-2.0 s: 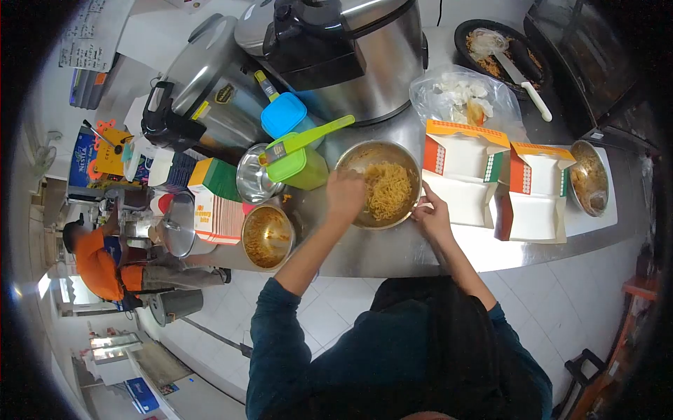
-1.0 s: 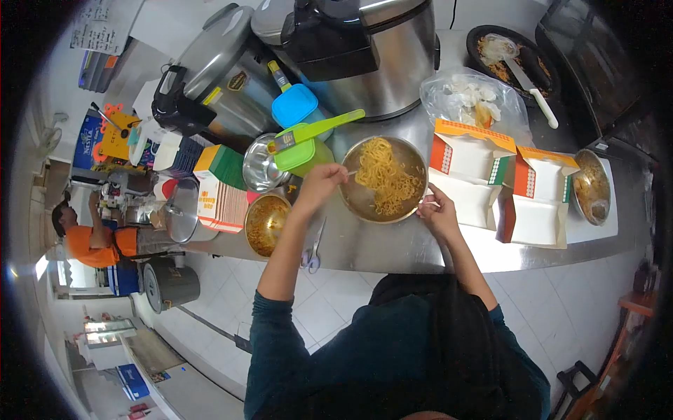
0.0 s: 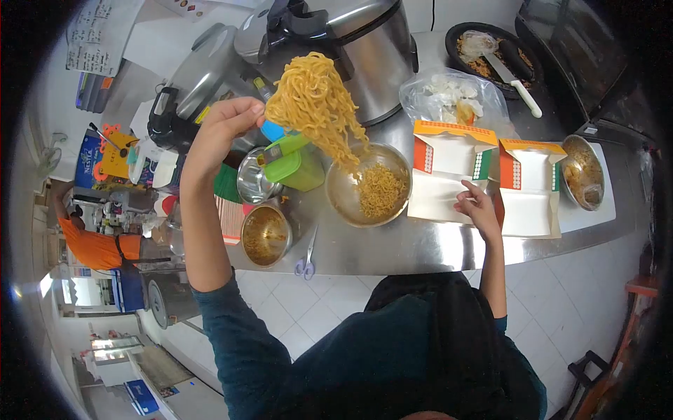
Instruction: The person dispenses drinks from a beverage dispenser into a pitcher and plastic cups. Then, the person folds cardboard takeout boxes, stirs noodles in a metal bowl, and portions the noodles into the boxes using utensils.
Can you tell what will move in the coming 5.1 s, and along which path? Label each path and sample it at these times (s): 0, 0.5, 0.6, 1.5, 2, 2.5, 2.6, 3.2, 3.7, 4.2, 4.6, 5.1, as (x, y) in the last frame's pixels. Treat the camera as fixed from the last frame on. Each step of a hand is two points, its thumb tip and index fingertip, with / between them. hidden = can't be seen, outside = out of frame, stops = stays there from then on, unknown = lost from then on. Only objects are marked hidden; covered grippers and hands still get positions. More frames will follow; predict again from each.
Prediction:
large steel mixing bowl: (368, 185) (368, 185) (368, 185) (368, 185) (368, 185) (367, 187) (366, 187) (359, 186) (352, 199) (352, 206) (392, 172) (563, 193)
metal spoon: (268, 109) (354, 147) (368, 153) (442, 196) (423, 189) (352, 192) (351, 194) (346, 204) (334, 202) (347, 231) (376, 161) (527, 180)
portion of yellow noodles: (316, 105) (386, 63) (416, 92) (442, 199) (435, 197) stops
portion of yellow noodles: (381, 191) (381, 191) (381, 191) (381, 191) (381, 191) (381, 191) (381, 191) (381, 191) (359, 203) (362, 215) (393, 182) (551, 192)
left hand: (262, 105)/(261, 126) (321, 47)/(312, 70) (366, 84)/(363, 97) (427, 189)/(425, 189) (396, 196)/(402, 188) (345, 196)/(345, 198) (354, 201)/(354, 203) (336, 216)/(338, 219) (334, 219)/(335, 212) (338, 237)/(344, 229) (354, 186)/(360, 176) (507, 196)/(516, 182)
right hand: (461, 199)/(463, 182) (478, 202)/(478, 197) (478, 206)/(478, 199) (483, 216)/(481, 201) (483, 207)/(484, 197) (403, 211)/(417, 185) (404, 212)/(414, 187) (386, 158)/(382, 141) (372, 162)/(367, 153) (383, 175)/(380, 165) (447, 151)/(447, 137) (587, 208)/(591, 198)

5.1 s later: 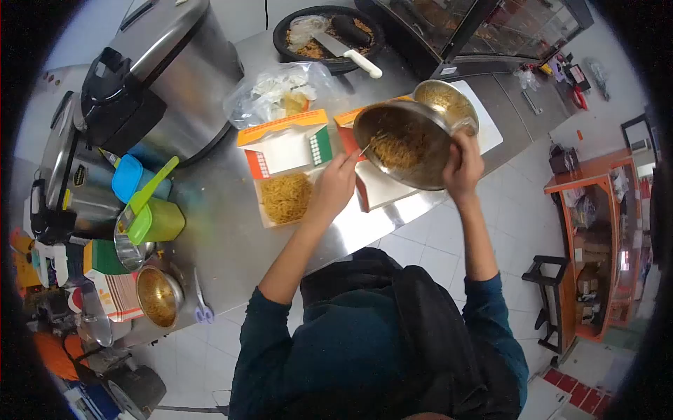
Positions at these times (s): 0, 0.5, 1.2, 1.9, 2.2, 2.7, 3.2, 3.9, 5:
large steel mixing bowl: (406, 144) (397, 158) (389, 148) (396, 143) (396, 139) (387, 148) (383, 150) (384, 156) (382, 146)
metal spoon: (369, 145) (357, 159) (366, 167) (354, 130) (359, 122) (352, 160) (386, 154) (356, 163) (361, 180)
portion of yellow noodles: (401, 147) (378, 168) (376, 180) stops
left hand: (351, 170)/(358, 152) (356, 188)/(356, 170) (353, 190)/(363, 173) (350, 165)/(354, 144) (356, 161)/(364, 141) (351, 178)/(354, 161) (387, 173)/(388, 162) (361, 189)/(360, 175) (347, 195)/(356, 180)
right hand: (453, 146)/(453, 134) (436, 168)/(435, 155) (434, 158)/(431, 143) (448, 139)/(450, 125) (447, 133)/(451, 119) (435, 147)/(433, 131) (433, 151)/(433, 134) (432, 156)/(430, 145) (434, 144)/(431, 134)

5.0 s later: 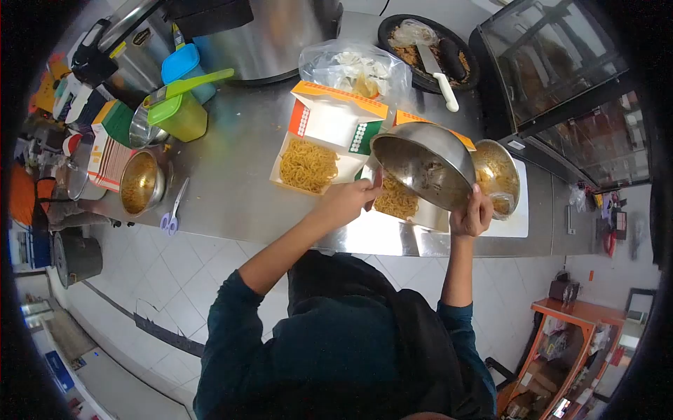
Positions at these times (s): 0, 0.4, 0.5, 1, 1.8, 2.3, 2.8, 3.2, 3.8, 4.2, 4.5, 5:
large steel mixing bowl: (424, 166) (428, 164) (434, 163) (330, 129) (218, 155) stops
metal spoon: (384, 189) (390, 191) (385, 195) (215, 177) (298, 145) (303, 157) (310, 167) (267, 139) (268, 128) (241, 62) (216, 14) outside
cardboard takeout box: (419, 189) (419, 189) (419, 189) (419, 189) (419, 189) (419, 189) (419, 189) (419, 189) (419, 189) (419, 189) (419, 189) (446, 170)
left hand: (363, 194)/(380, 187) (364, 199)/(380, 194) (358, 203)/(372, 196) (200, 207)/(211, 199) (278, 150)/(288, 145) (275, 167)/(279, 164) (298, 171)/(299, 170) (247, 141)/(248, 138) (248, 125)/(251, 126) (214, 63)/(220, 67) (184, 11)/(194, 15) outside
right hand: (470, 195)/(474, 183) (478, 191)/(483, 179) (484, 190)/(490, 178) (391, 149)/(406, 138) (306, 206)/(324, 187) (328, 203)/(355, 179) (332, 201)/(358, 177) (328, 199)/(354, 172) (331, 200)/(356, 172) (332, 199)/(359, 168) (334, 206)/(360, 168) (431, 216)/(438, 214)

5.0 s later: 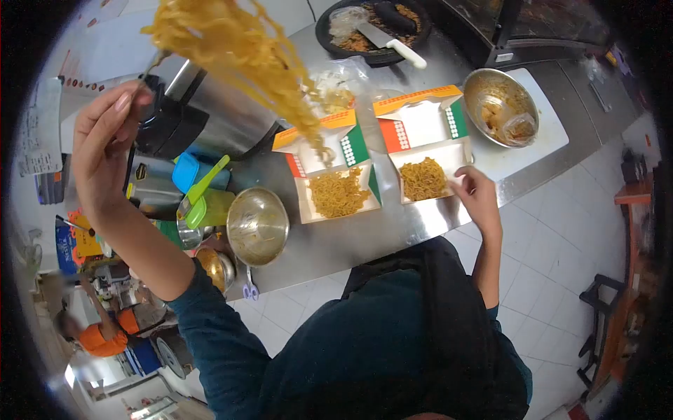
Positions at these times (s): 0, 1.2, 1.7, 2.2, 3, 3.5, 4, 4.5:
metal spoon: (154, 63) (415, 174) (402, 175) (327, 199) (343, 184) (312, 185) (411, 178) (417, 183)
left hand: (123, 106)/(144, 90) (397, 191)/(398, 185) (368, 198)/(374, 189) (303, 217)/(305, 210) (317, 205)/(320, 194) (293, 209)/(299, 196) (382, 196)/(385, 189) (402, 194)/(403, 188)
right hand: (450, 185)/(457, 180) (478, 172)/(476, 163) (475, 171)/(477, 164) (372, 214)/(371, 209) (380, 210)/(379, 211) (378, 212)/(374, 207) (473, 164)/(476, 164) (476, 162)/(474, 160)

